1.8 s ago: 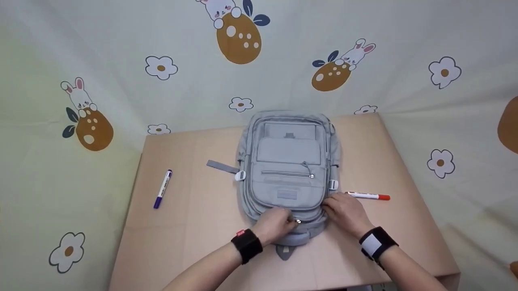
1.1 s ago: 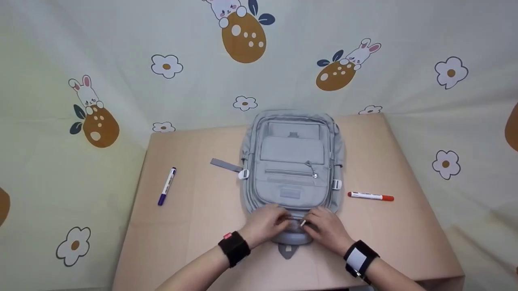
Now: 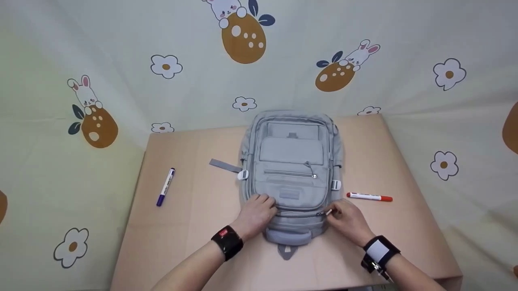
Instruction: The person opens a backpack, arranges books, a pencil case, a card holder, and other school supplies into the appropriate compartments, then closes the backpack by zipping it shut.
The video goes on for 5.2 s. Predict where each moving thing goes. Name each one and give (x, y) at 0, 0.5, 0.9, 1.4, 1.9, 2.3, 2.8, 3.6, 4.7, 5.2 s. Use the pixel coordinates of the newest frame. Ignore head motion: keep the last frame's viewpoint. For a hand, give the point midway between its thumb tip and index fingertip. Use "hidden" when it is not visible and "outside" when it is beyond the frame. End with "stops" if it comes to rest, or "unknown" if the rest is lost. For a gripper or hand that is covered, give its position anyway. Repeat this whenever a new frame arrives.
left hand: (267, 213) (272, 214) (300, 215) (301, 213) (303, 217) (303, 215) (312, 213) (324, 201) stops
right hand: (325, 216) (327, 215) (324, 217) (324, 219) (337, 199) (337, 193) (336, 191) (338, 184) (340, 163) (332, 167)

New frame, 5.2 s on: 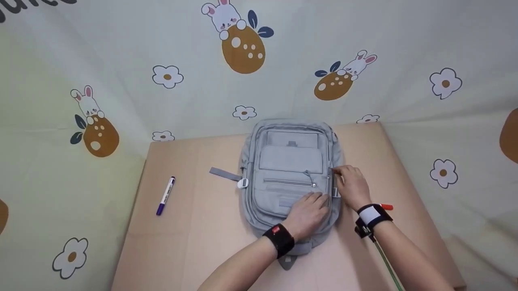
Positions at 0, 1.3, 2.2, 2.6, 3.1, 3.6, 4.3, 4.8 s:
left hand: (321, 211) (305, 214) (303, 215) (281, 216) (274, 214) (275, 214) (257, 209) (252, 207)
right hand: (331, 175) (330, 187) (327, 209) (327, 208) (328, 212) (313, 227) (310, 228) (307, 229)

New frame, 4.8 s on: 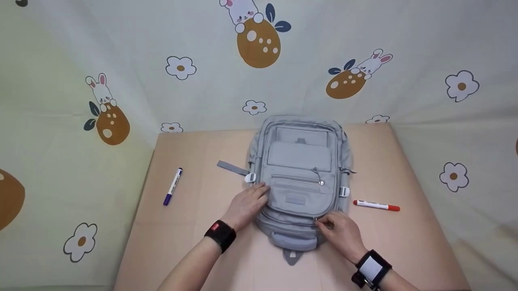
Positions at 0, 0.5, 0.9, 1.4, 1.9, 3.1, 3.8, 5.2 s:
left hand: (259, 201) (259, 202) (260, 203) (276, 215) (281, 215) (275, 214) (251, 202) (250, 188)
right hand: (314, 226) (290, 226) (281, 223) (285, 222) (316, 211) (316, 214) (316, 215) (286, 211)

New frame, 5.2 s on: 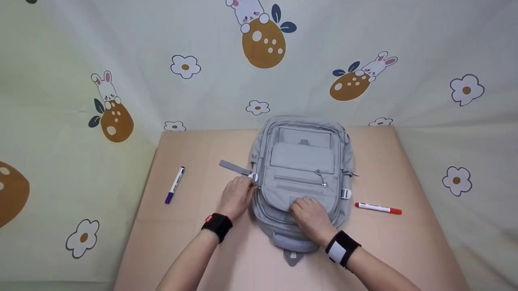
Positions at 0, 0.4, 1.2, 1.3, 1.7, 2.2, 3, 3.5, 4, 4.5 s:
white marker with red cap: (378, 208) (378, 208) (378, 208) (378, 208) (378, 208) (378, 208) (380, 210) (362, 200) (315, 182) (322, 180)
left hand: (252, 188) (254, 170) (275, 198) (276, 201) (276, 189) (276, 172) (279, 156) stops
right hand: (288, 211) (287, 212) (289, 213) (290, 211) (305, 199) (359, 194) (379, 213) (359, 203) (313, 192) (313, 188)

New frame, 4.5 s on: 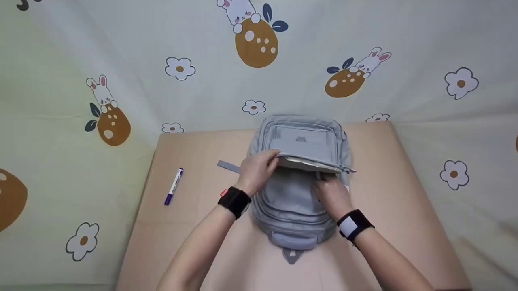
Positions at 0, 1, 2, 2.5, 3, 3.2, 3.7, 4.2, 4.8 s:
white marker with purple cap: (174, 187) (174, 187) (174, 187) (172, 181) (174, 186) (188, 186) (250, 198) (281, 188) (288, 185)
left hand: (275, 157) (274, 162) (192, 178) (170, 196) (170, 202) (183, 200) (241, 209) (276, 197) (277, 190)
right hand: (311, 185) (323, 172) stops

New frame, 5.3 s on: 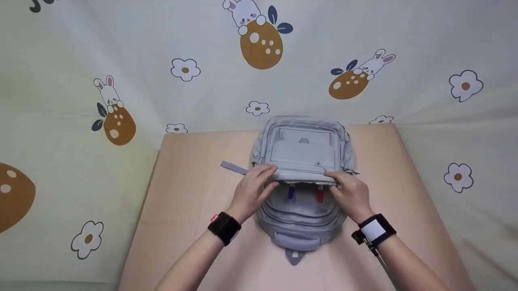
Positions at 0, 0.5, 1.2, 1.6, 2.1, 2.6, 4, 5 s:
left hand: (273, 178) (284, 192) (277, 209) (277, 210) (265, 176) (258, 169) (256, 179) (256, 186)
right hand: (326, 181) (320, 196) (318, 212) (313, 210) (308, 206) (307, 206) (278, 198) (300, 208)

